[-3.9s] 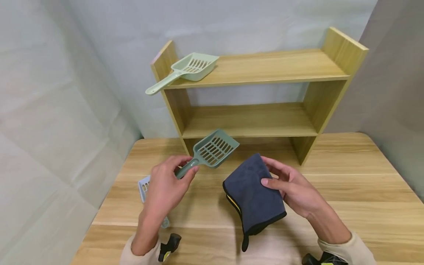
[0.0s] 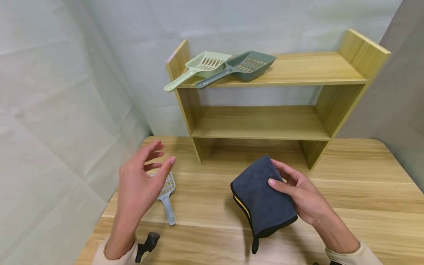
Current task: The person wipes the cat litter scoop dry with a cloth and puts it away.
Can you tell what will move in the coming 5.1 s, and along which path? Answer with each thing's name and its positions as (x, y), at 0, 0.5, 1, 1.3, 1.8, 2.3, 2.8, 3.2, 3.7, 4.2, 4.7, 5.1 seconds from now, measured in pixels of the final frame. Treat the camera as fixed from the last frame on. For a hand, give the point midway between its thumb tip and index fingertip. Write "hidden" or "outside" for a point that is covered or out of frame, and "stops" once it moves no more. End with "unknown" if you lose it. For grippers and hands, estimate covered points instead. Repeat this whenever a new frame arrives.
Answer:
light blue litter scoop: (166, 188) (166, 188) (166, 188) (166, 188) (165, 185) (166, 183) (168, 183) (172, 177) (193, 174) (214, 174) (227, 168) (236, 171)
dark blue and yellow cloth: (263, 197) (265, 197) (266, 199) (266, 199) (265, 200) (266, 200) (266, 201) (267, 201) (268, 203) (267, 205) (265, 205) (264, 206)
left hand: (161, 151) (151, 185) (150, 200) (151, 202) (151, 193) (151, 196) (150, 200) (151, 194) (170, 187) (189, 184) (204, 177) (215, 179)
right hand: (260, 172) (261, 172) (262, 174) (262, 175) (261, 176) (262, 176) (262, 176) (263, 175) (263, 175) (260, 175) (256, 174) (252, 175)

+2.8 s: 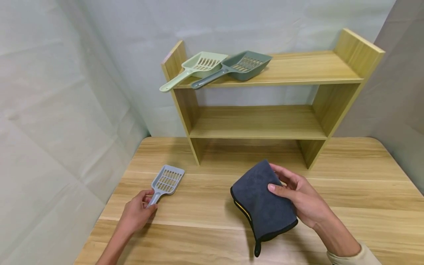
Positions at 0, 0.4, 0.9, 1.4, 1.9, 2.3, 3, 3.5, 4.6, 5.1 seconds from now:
light blue litter scoop: (166, 183) (170, 178) (190, 174) (211, 174) (224, 168) (233, 171) (236, 187) (242, 192) (242, 186) (243, 189)
dark blue and yellow cloth: (264, 200) (264, 201) (266, 202) (265, 205) (262, 204) (261, 206) (274, 205) (272, 206) (271, 204) (270, 207)
left hand: (147, 200) (149, 194) (168, 188) (187, 185) (201, 177) (212, 179) (219, 191) (229, 195) (224, 191) (232, 194)
right hand: (259, 176) (260, 174) (260, 175) (258, 174) (253, 173) (249, 175) (257, 176) (247, 182) (255, 177) (246, 185)

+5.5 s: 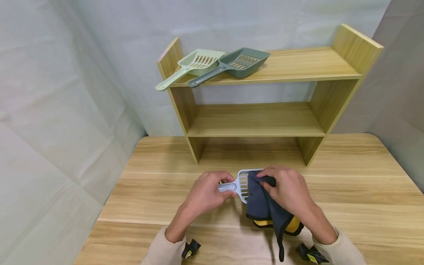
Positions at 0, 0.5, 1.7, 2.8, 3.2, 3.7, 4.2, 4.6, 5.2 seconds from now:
light blue litter scoop: (243, 186) (242, 185) (243, 185) (236, 177) (230, 170) (238, 171) (238, 171) (243, 172) (234, 169)
dark blue and yellow cloth: (272, 205) (271, 206) (273, 209) (278, 199) (277, 191) (271, 192) (265, 199) (257, 207) (270, 193)
left hand: (228, 191) (224, 189) (223, 190) (214, 183) (206, 177) (213, 178) (213, 176) (218, 177) (209, 174)
right hand: (253, 180) (251, 183) (249, 189) (261, 179) (264, 167) (261, 161) (256, 165) (250, 169) (260, 161)

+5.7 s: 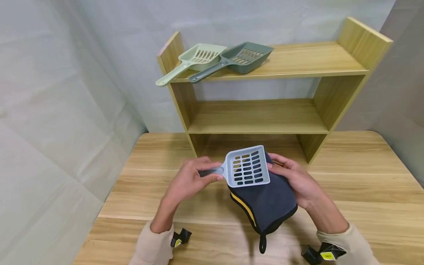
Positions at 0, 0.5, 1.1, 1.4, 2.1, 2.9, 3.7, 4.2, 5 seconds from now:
light blue litter scoop: (241, 168) (244, 169) (234, 163) (237, 162) (235, 159) (238, 170) (230, 168) (231, 169) (241, 175)
dark blue and yellow cloth: (266, 198) (257, 205) (269, 194) (264, 199) (263, 198) (267, 199) (267, 191) (266, 187) (262, 197)
left hand: (216, 173) (220, 175) (210, 170) (212, 169) (210, 167) (212, 174) (205, 173) (205, 174) (216, 179)

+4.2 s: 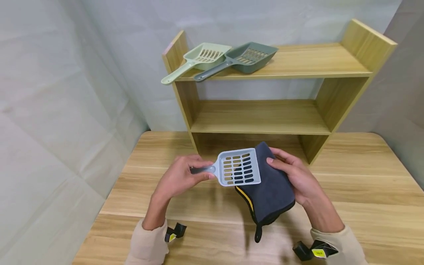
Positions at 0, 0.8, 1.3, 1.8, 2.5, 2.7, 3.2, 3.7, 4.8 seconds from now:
light blue litter scoop: (233, 168) (243, 174) (239, 171) (241, 171) (239, 170) (239, 171) (236, 169) (228, 150) (232, 149)
dark blue and yellow cloth: (268, 186) (264, 196) (269, 191) (267, 195) (271, 190) (270, 190) (274, 186) (261, 192) (246, 192)
left hand: (207, 172) (219, 177) (215, 175) (217, 176) (215, 175) (215, 175) (211, 173) (204, 159) (208, 159)
right hand: (257, 155) (254, 162) (257, 159) (255, 161) (256, 158) (256, 158) (259, 157) (255, 164) (248, 166)

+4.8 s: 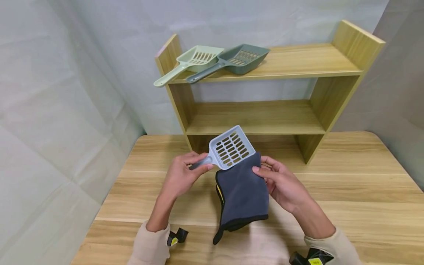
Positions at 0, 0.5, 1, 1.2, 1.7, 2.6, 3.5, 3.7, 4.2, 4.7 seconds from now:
light blue litter scoop: (227, 150) (225, 151) (231, 151) (232, 151) (232, 151) (225, 147) (234, 134) (241, 127) (264, 100) (282, 69)
dark blue and yellow cloth: (242, 193) (243, 194) (238, 199) (238, 201) (242, 217) (254, 206) (278, 207) stops
left hand: (203, 161) (201, 162) (207, 162) (208, 162) (208, 162) (200, 162) (205, 151) (210, 143) (227, 117) (249, 86)
right hand: (244, 167) (243, 168) (237, 172) (235, 175) (226, 188) (240, 180) (272, 179) stops

